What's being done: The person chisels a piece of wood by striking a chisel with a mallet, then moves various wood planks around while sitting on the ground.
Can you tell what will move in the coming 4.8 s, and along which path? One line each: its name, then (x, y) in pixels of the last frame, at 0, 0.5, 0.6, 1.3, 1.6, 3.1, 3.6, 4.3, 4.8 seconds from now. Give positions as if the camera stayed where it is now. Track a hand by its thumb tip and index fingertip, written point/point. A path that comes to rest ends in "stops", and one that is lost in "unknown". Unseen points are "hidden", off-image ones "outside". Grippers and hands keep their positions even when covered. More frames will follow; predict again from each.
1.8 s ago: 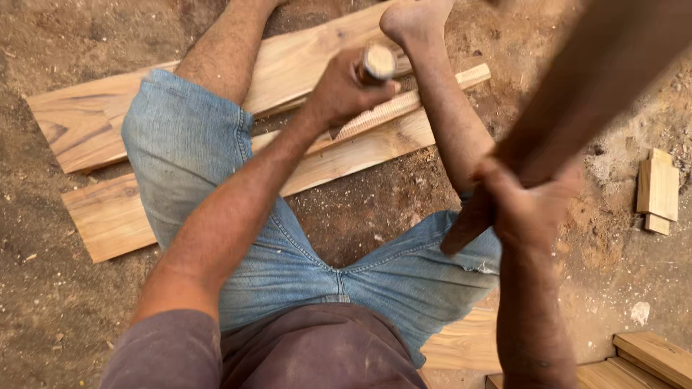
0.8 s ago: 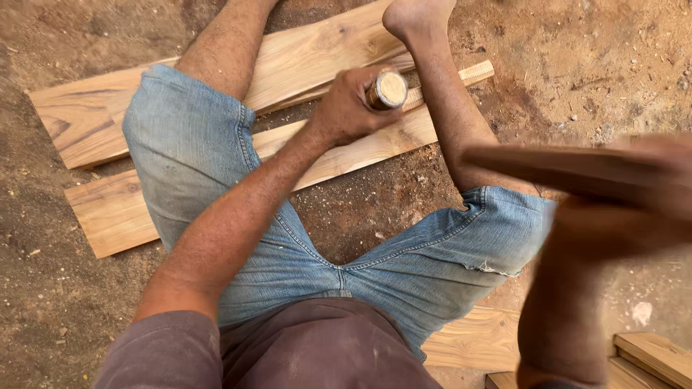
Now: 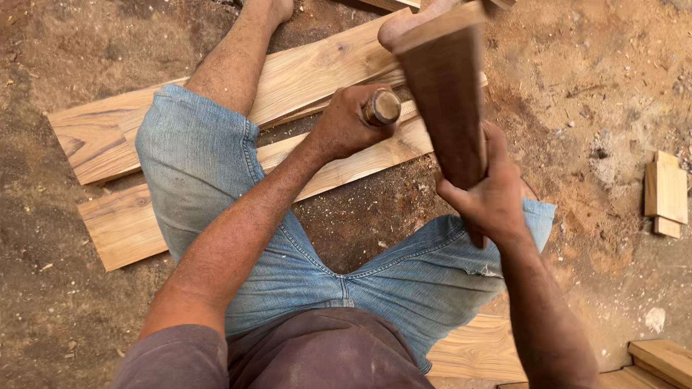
dark wooden mallet: (452, 113) (597, 167) (430, 102) (438, 110) (638, 202) (439, 109) (591, 181) (523, 110) (601, 173)
wooden-handled chisel: (373, 110) (366, 99) (368, 110) (364, 109) (370, 121) (361, 110) (351, 110) stops
left hand: (393, 119)/(388, 105) (391, 122)/(387, 101) (387, 123)/(385, 102) (386, 118)/(378, 106) (389, 128)/(380, 116) (378, 124)/(374, 105) (378, 132)/(373, 117) (376, 127)/(372, 109) (379, 130)/(375, 111)
right hand: (457, 176)/(489, 139) (521, 164)/(615, 104) (459, 174)/(506, 115) (445, 181)/(478, 135) (590, 193)/(635, 178) (462, 171)/(495, 138) (550, 166)/(649, 137) (473, 167)/(520, 129) (558, 176)/(634, 148)

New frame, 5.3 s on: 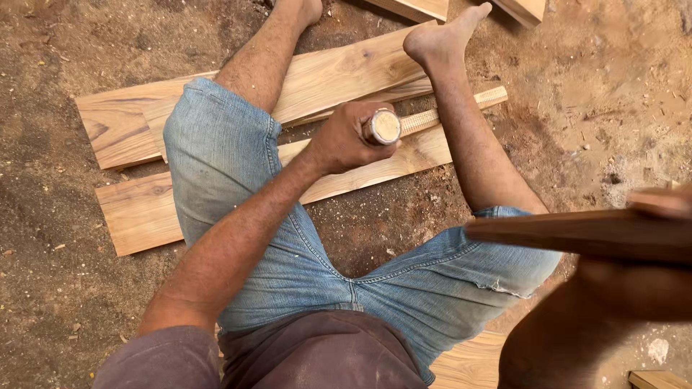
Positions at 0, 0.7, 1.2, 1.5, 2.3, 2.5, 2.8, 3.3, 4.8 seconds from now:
dark wooden mallet: (616, 234) (620, 250) (584, 157) (604, 266) (579, 130) (633, 226) (453, 132) (598, 172) (544, 124)
wooden-handled chisel: (374, 130) (376, 133) (358, 111) (359, 116) (349, 100) (377, 140) (361, 124) (358, 122) (337, 109)
left hand: (394, 142)/(390, 124) (394, 145)/(388, 131) (384, 129)/(379, 114) (390, 134)/(381, 120) (386, 126)/(381, 107) (392, 153)/(388, 133) (385, 137)/(380, 122) (384, 141)/(379, 127) (373, 131)/(364, 123)
right hand: (590, 216)/(640, 200) (598, 224)/(647, 217) (486, 206)/(528, 184) (665, 266)/(690, 252) (499, 211)/(554, 171) (591, 209)/(686, 186) (441, 203)/(473, 159) (492, 188)/(540, 154) (467, 202)/(503, 170)

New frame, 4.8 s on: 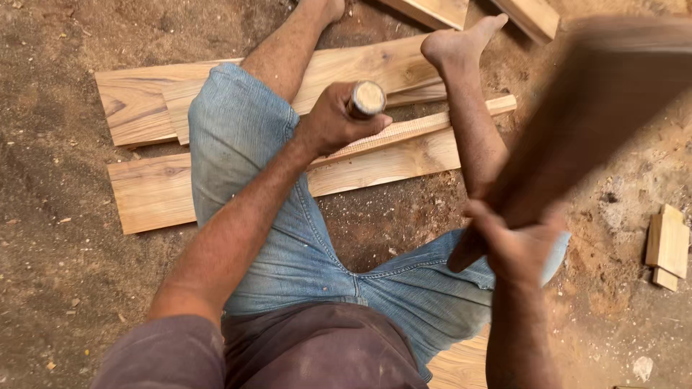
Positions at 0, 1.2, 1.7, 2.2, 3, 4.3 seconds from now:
dark wooden mallet: (562, 135) (463, 136) (488, 130) (602, 212) (461, 120) (562, 218)
wooden-handled chisel: (359, 106) (354, 113) (363, 122) (367, 124) (361, 123) (350, 124)
left hand: (392, 130)/(383, 121) (383, 123)/(374, 115) (385, 144)/(381, 129) (388, 146)/(383, 127) (383, 140)/(377, 128) (377, 142)/(369, 130)
right hand: (481, 206)/(518, 177) (433, 196)/(467, 158) (457, 192)/(494, 160) (554, 172)/(567, 169) (453, 192)/(493, 149) (513, 201)/(594, 172)

